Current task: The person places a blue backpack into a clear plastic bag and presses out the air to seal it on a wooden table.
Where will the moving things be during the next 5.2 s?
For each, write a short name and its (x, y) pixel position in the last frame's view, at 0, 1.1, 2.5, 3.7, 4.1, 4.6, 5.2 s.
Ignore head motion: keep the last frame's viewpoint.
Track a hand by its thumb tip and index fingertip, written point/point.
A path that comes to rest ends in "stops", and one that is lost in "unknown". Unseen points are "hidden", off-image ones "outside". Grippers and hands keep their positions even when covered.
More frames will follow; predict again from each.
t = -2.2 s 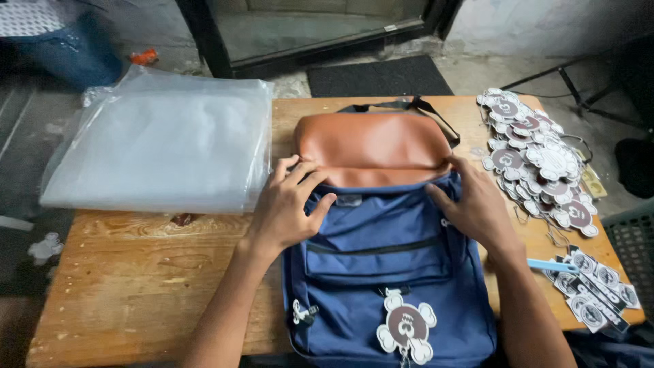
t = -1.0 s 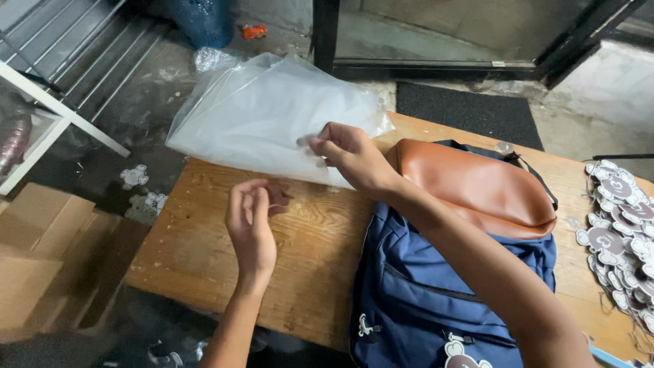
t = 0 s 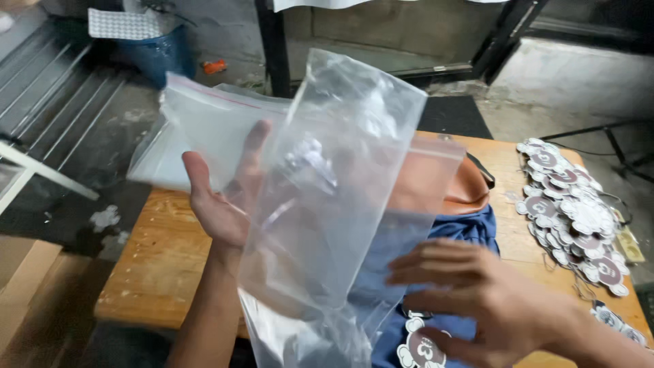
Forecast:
blue backpack with brown leather base: (450, 235) (450, 235) (450, 235) (434, 205) (438, 202) (440, 196) (416, 211)
clear plastic bag: (327, 204) (459, 53) (413, 135) (424, 123) (425, 125) (442, 122) (429, 126)
left hand: (188, 154)/(263, 121) (378, 120)/(380, 119) (363, 129)/(355, 122) (379, 118)/(367, 122) (366, 128)/(356, 135) (364, 135)/(370, 135) (326, 130)/(345, 131)
right hand: (414, 335)/(403, 314) (495, 40)/(517, 39) (489, 144)/(483, 161) (479, 164)/(469, 149) (487, 163)/(484, 145) (505, 153)/(502, 142) (473, 158)/(464, 148)

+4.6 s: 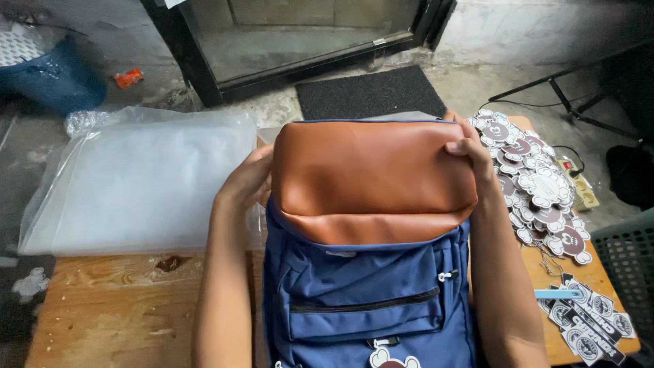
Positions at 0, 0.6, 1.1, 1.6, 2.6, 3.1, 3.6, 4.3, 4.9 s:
blue backpack with brown leather base: (370, 250) (352, 253) (356, 263) (360, 267) (365, 269) (366, 269) (366, 273) (368, 278) (368, 280)
clear plastic bag: (378, 118) (369, 119) (351, 132) (343, 135) (345, 137) (348, 138) (348, 136) (354, 142) (363, 142)
left hand: (293, 150)/(302, 146) (256, 144)/(279, 140) (295, 145)/(298, 164) (291, 161)/(277, 176) (308, 180)/(293, 168) (309, 183)/(295, 171) (308, 183)/(292, 171) (320, 179)/(297, 167) (316, 175)/(303, 178)
right hand: (449, 149)/(444, 135) (418, 155)/(408, 144) (415, 164)/(404, 159) (408, 166)/(413, 147) (421, 160)/(434, 137) (417, 161)/(430, 136) (421, 144)/(435, 148) (444, 164)/(439, 150) (450, 159)/(446, 155)

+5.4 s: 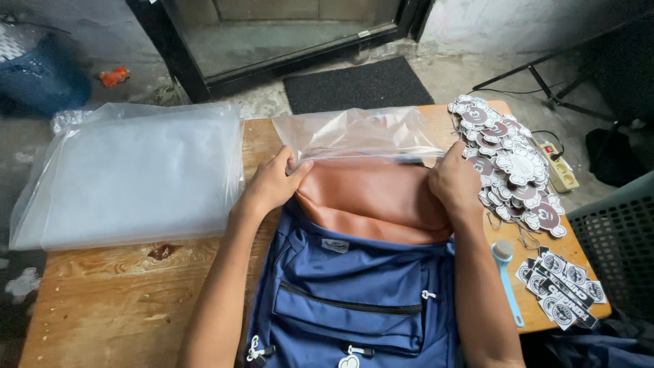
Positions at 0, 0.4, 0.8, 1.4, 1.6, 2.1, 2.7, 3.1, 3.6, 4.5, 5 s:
clear plastic bag: (356, 135) (358, 135) (345, 126) (361, 134) (359, 133) (359, 136) (364, 140) (364, 137) (360, 130) (341, 129) (330, 127)
left hand: (312, 166)/(294, 172) (316, 170)/(295, 171) (302, 174)/(289, 177) (306, 175)/(296, 177) (301, 175)/(293, 174) (299, 172)/(288, 173) (312, 174)/(295, 170) (309, 171)/(292, 168) (299, 161)/(285, 168) (300, 162)/(291, 169) (313, 159)/(302, 175)
right hand: (440, 160)/(453, 157) (449, 152)/(448, 153) (433, 136)/(438, 143) (442, 143)/(454, 133) (450, 154)/(457, 149) (448, 160)/(453, 150) (451, 188)/(453, 171) (459, 174)/(461, 175) (454, 150)/(455, 152) (418, 159)/(434, 167) (288, 210)/(356, 160)

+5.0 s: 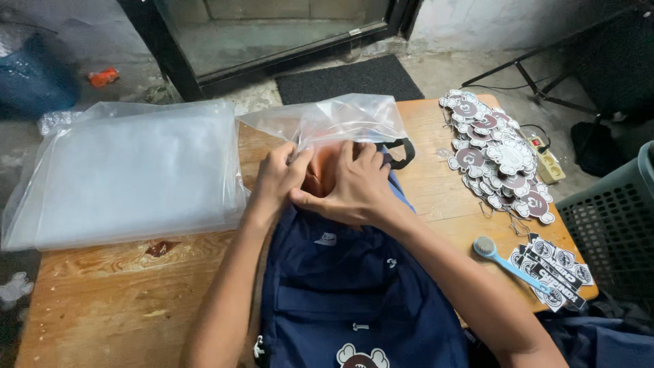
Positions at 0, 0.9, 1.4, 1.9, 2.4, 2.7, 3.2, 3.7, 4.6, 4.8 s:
blue backpack with brown leather base: (353, 266) (389, 269) (384, 257) (375, 249) (372, 244) (375, 238) (372, 237) (363, 241) stops
clear plastic bag: (327, 120) (335, 124) (329, 118) (310, 123) (318, 123) (322, 120) (333, 126) (348, 134) (349, 133) (352, 132)
left hand: (310, 151)/(300, 167) (304, 153)/(304, 175) (303, 148)/(301, 156) (290, 158)/(277, 171) (299, 170)/(278, 178) (299, 168)/(280, 172) (306, 177)/(287, 181) (315, 179)/(290, 173) (316, 171)/(286, 166) (316, 171)/(286, 168)
right hand: (288, 200)/(353, 151) (358, 207)/(368, 189) (337, 175)/(351, 161) (397, 125)/(409, 112) (399, 131)/(403, 130) (404, 128)/(407, 122) (399, 130)/(418, 128) (421, 141)/(437, 140) (416, 150)/(436, 155) (419, 150)/(437, 159)

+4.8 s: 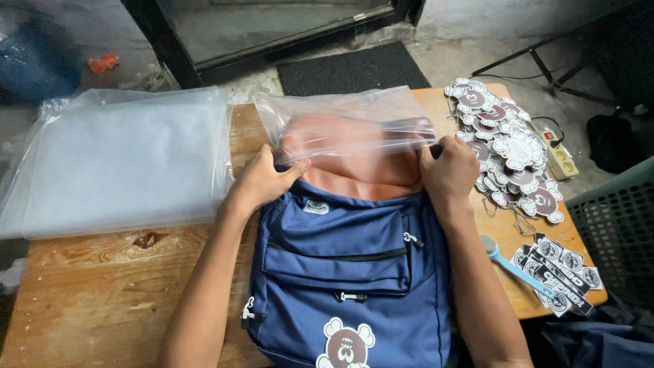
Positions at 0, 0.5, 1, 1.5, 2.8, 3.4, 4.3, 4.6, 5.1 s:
blue backpack with brown leather base: (353, 240) (354, 238) (358, 229) (357, 234) (355, 226) (355, 225) (348, 217) (404, 213) (444, 202)
clear plastic bag: (347, 123) (352, 123) (355, 114) (356, 127) (351, 127) (351, 129) (346, 120) (416, 84) (474, 46)
left hand: (307, 164)/(278, 160) (309, 165)/(279, 160) (313, 162)/(288, 163) (312, 177)/(282, 155) (300, 162)/(274, 154) (301, 164)/(274, 154) (291, 153)/(266, 156) (309, 133)/(299, 146) outside/(299, 239)
right hand: (418, 143)/(438, 152) (415, 153)/(433, 145) (430, 147)/(443, 149) (408, 154)/(417, 142) (421, 154)/(434, 152) (399, 173)/(428, 137) (411, 158)/(425, 130) (467, 146)/(464, 92) (439, 120)/(435, 93)

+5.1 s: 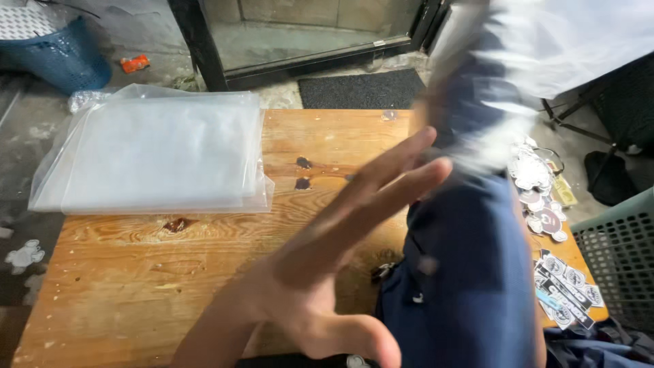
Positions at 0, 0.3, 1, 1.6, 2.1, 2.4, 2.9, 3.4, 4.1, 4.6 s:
blue backpack with brown leather base: (470, 204) (356, 190) (376, 226) (377, 228) (374, 228) (376, 227) (374, 232) (369, 230) (376, 225) (372, 232)
clear plastic bag: (506, 72) (391, 62) (371, 102) (370, 131) (367, 142) (369, 144) (362, 152) (362, 155) (370, 147) (370, 154)
left hand: (391, 363)/(433, 170) (330, 154)/(287, 84) (316, 194)/(299, 183) (327, 232)/(296, 163) (318, 217)/(301, 192) (333, 236)/(302, 168) (344, 226)/(308, 167) (330, 179)/(295, 166) (330, 219)/(305, 157) (330, 209)/(294, 187)
right hand: (475, 130)/(464, 110) (448, 138)/(466, 120) (418, 201)/(438, 188) (421, 236)/(446, 165) (424, 215)/(444, 198) (423, 226)/(443, 163) (423, 216)/(443, 201) (431, 199)/(430, 191) (430, 234)/(462, 167) (421, 213)/(445, 199)

